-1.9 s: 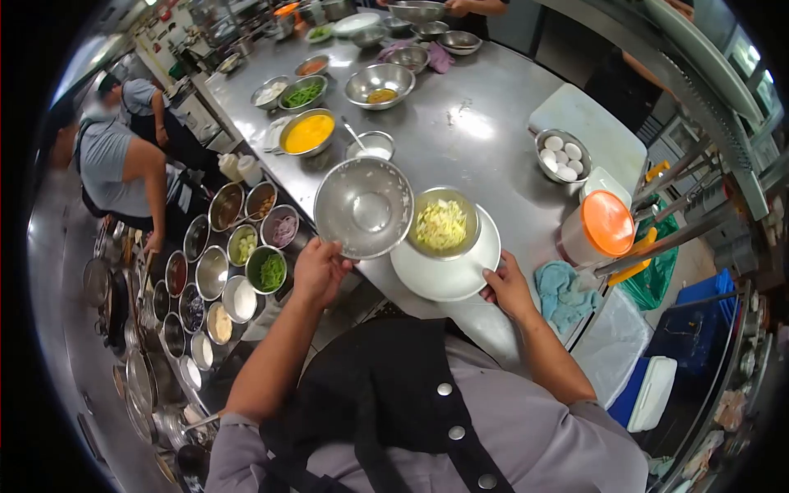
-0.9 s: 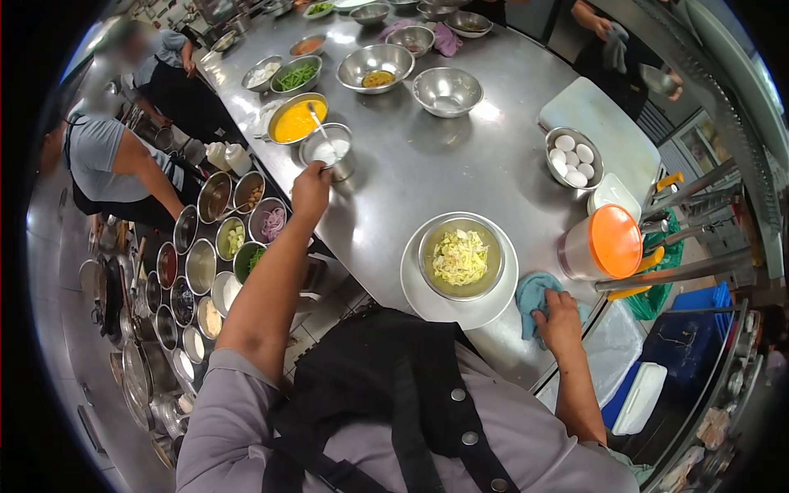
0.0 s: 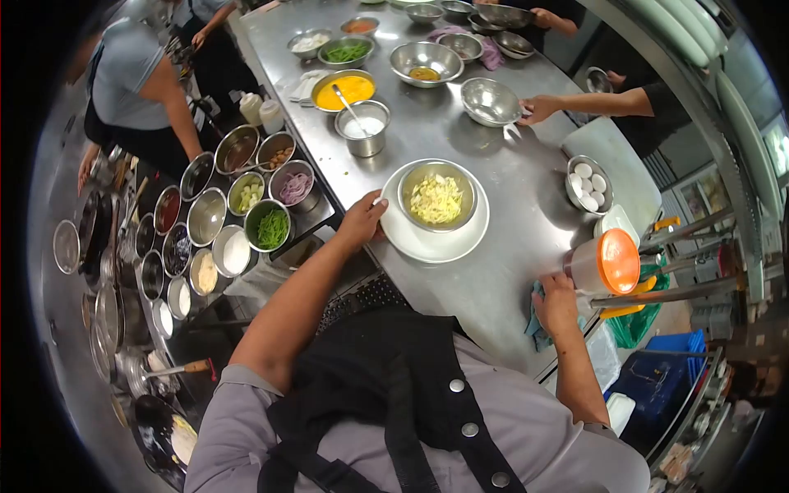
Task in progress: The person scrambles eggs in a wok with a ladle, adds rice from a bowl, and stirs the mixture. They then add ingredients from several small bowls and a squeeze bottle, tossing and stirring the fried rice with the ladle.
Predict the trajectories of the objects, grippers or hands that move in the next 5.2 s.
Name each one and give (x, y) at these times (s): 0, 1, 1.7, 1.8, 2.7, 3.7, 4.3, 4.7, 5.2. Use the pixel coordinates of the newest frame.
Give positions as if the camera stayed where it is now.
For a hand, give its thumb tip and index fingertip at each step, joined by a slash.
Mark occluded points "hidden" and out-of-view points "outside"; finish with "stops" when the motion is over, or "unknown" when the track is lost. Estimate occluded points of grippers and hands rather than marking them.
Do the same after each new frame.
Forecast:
white round plate: (434, 216) (339, 306) hidden hidden hidden hidden hidden hidden hidden
steel bowl of chopped cabbage: (436, 196) (337, 295) hidden hidden hidden hidden hidden hidden hidden
black wok: (168, 438) (168, 438) (147, 455) (147, 455) (154, 466) stops
steel ladle with wooden handle: (173, 370) (173, 370) (162, 373) (150, 370) (106, 445) (149, 448) (141, 456) (128, 443) (147, 443)
left hand: (385, 202)/(384, 191) (204, 453)/(191, 451) (152, 451)/(159, 459) (157, 451)/(164, 458) (156, 461)/(164, 467) stops
right hand: (542, 297)/(543, 279) (262, 394)/(259, 388) (197, 371)/(186, 360) (178, 367)/(167, 358) (122, 448)/(112, 441) (147, 441)/(146, 437) (142, 451)/(139, 449) (132, 444)/(130, 439) (135, 433)/(137, 434)

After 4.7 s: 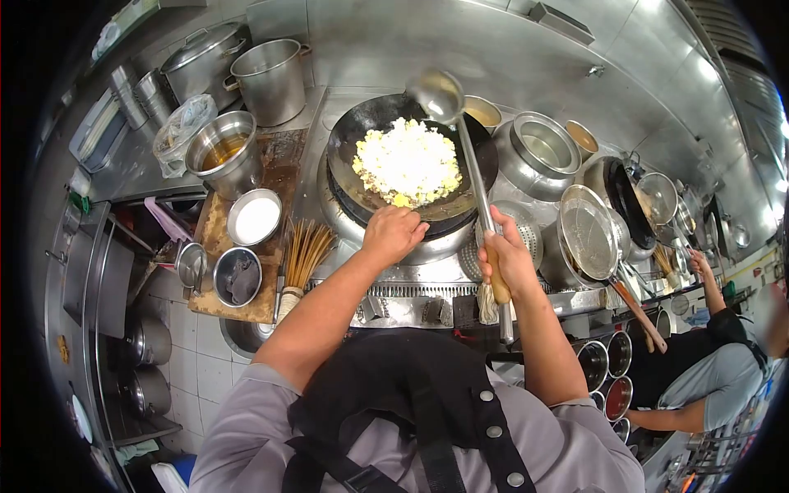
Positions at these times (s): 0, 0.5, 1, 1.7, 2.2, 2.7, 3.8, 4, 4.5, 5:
black wok: (412, 160) (425, 162) (411, 174) (414, 169) (418, 162) (434, 164) (440, 159) (448, 163) stops
steel ladle with wooden handle: (473, 173) (458, 221) (468, 256) (460, 248) (449, 236) (442, 238) stops
left hand: (426, 224)/(409, 227) (428, 222)/(411, 225) (434, 243)/(408, 252) (426, 248)/(406, 253) (425, 218)/(405, 223) stops
right hand: (484, 231)/(485, 209) (493, 258)/(484, 241) (517, 323)/(511, 292) (492, 318)/(493, 286) (478, 308)/(471, 291) (465, 336)/(468, 336) (466, 331)/(465, 334) (464, 334)/(463, 335) (465, 338)/(465, 338) (470, 342)/(472, 340)

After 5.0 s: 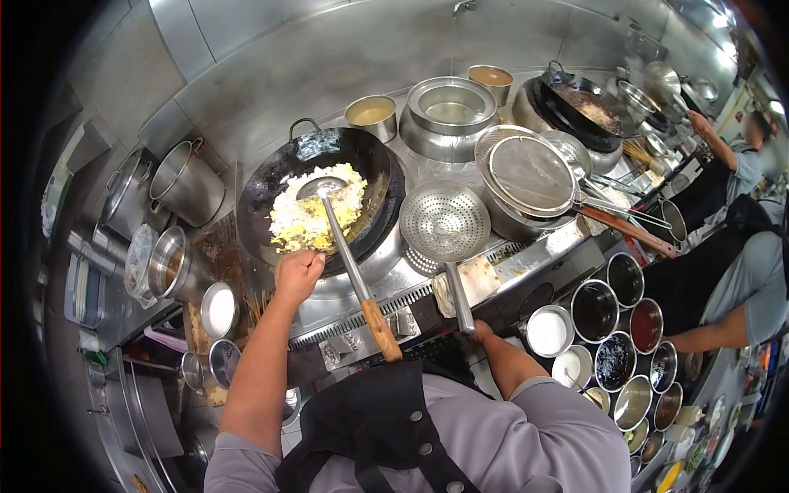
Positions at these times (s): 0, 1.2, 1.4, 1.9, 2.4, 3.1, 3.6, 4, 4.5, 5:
steel ladle with wooden handle: (349, 261) (349, 261) (349, 261) (349, 261) (349, 261) (323, 116) (273, 119) (316, 167) (344, 183) (352, 195)
left hand: (321, 253)/(308, 267) (322, 253)/(309, 265) (321, 254)/(309, 266) (319, 253)/(309, 266) (319, 254)/(309, 265) (315, 256)/(309, 268) (315, 254)/(310, 264) outside outside outside
right hand: (463, 333)/(466, 330) (458, 339)/(472, 330) (459, 344)/(472, 329) (457, 346)/(472, 325) (432, 370)/(428, 353) (225, 52)/(252, 68) (179, 63)/(196, 68) (265, 111)/(278, 113) (348, 138)/(358, 136) (367, 165)/(374, 165)

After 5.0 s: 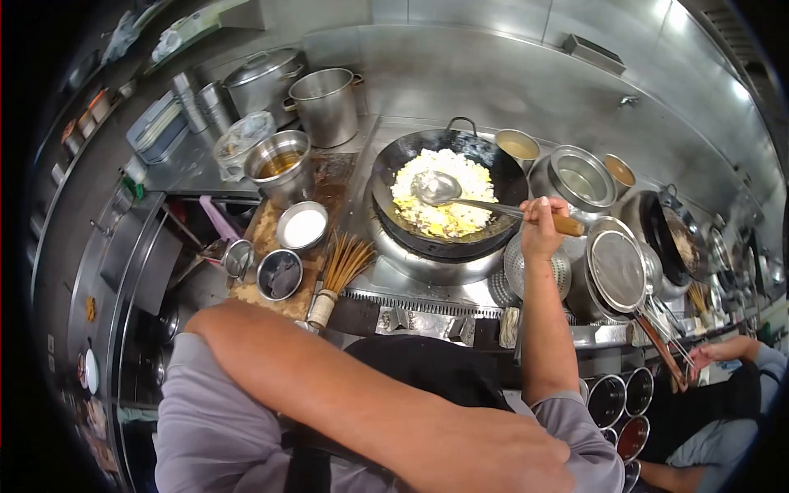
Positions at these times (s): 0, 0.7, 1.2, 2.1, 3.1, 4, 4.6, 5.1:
black wok: (449, 187) (449, 187) (448, 188) (432, 214) (441, 195) (444, 184) stops
steel ladle with wooden handle: (496, 207) (504, 185) (489, 133) (514, 147) (475, 159) (510, 86) (483, 145) (470, 147)
left hand: outside outside (445, 242)/(433, 241) (439, 298)/(418, 300) (446, 262)/(431, 265) (438, 239)/(424, 241) stops
right hand: (542, 197)/(546, 200) (552, 140)/(555, 148) (484, 64)/(494, 73) (535, 36)/(544, 47) (468, 63)/(479, 73) outside (473, 73)/(482, 80) (457, 99)/(467, 104)

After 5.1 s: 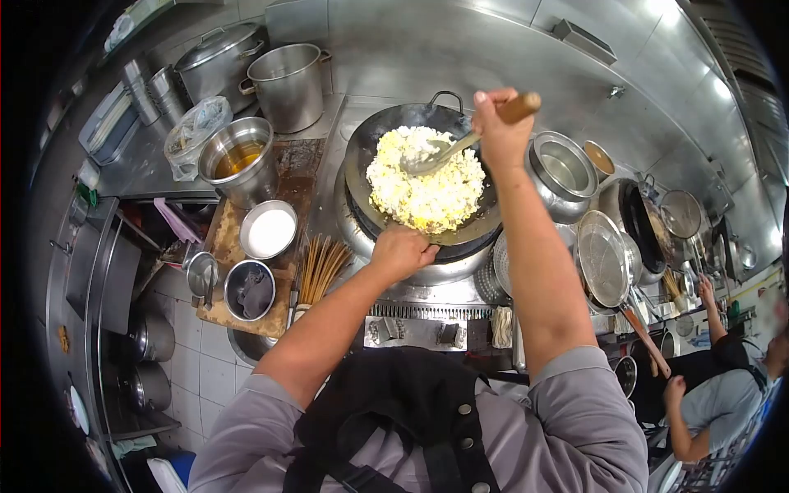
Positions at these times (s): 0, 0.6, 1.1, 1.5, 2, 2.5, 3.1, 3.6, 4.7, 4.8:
black wok: (425, 174) (427, 175) (433, 176) (434, 178) (427, 178) (432, 177) (431, 175) (436, 173) (428, 210) (425, 195)
steel ladle with wooden handle: (467, 141) (469, 135) (522, 179) (521, 184) (461, 163) (504, 179) (473, 168) (495, 141) (535, 192) (492, 192)
left hand: (436, 249)/(419, 251) (437, 247)/(419, 249) (437, 247)/(422, 249) (432, 248)/(416, 251) (432, 248)/(415, 249) (433, 249)/(416, 251) (434, 247)/(415, 249) (433, 248)/(416, 249) (441, 293)/(419, 295) (444, 281)/(426, 283)
right hand: (472, 91)/(482, 98) (485, 78)/(494, 85) (559, 130)/(563, 135) (553, 118)/(562, 125) (474, 104)/(484, 108) (537, 119)/(544, 127) (489, 114)/(499, 121) (529, 85)/(534, 92) (586, 84)/(589, 92) (515, 102)/(527, 105)

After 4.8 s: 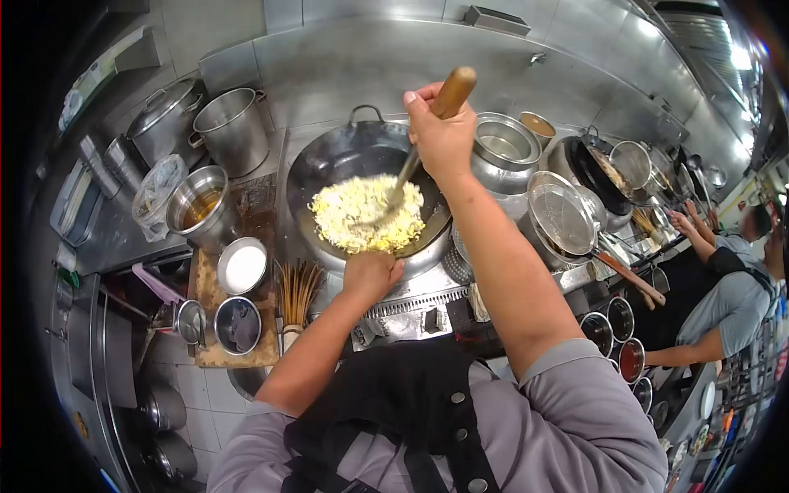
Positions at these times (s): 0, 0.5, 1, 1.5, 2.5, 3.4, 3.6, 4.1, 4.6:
black wok: (367, 192) (369, 206) (369, 229) (369, 222) (365, 183) (366, 172) stops
steel ladle with wooden handle: (411, 165) (412, 146) (426, 131) (447, 131) (473, 57) (388, 131) (381, 118) (390, 114) (408, 119)
left hand: (404, 265)/(389, 271) (405, 296)/(390, 298) (401, 323)/(383, 329) (398, 306)/(377, 311) (389, 240)/(376, 245) stops
right hand: (409, 86)/(420, 86) (405, 80)/(418, 81) (431, 32)/(443, 40) (454, 16)/(467, 24) outside (381, 74)/(392, 80) (382, 70)/(391, 76) (383, 59)/(393, 68) (409, 69)/(416, 77)

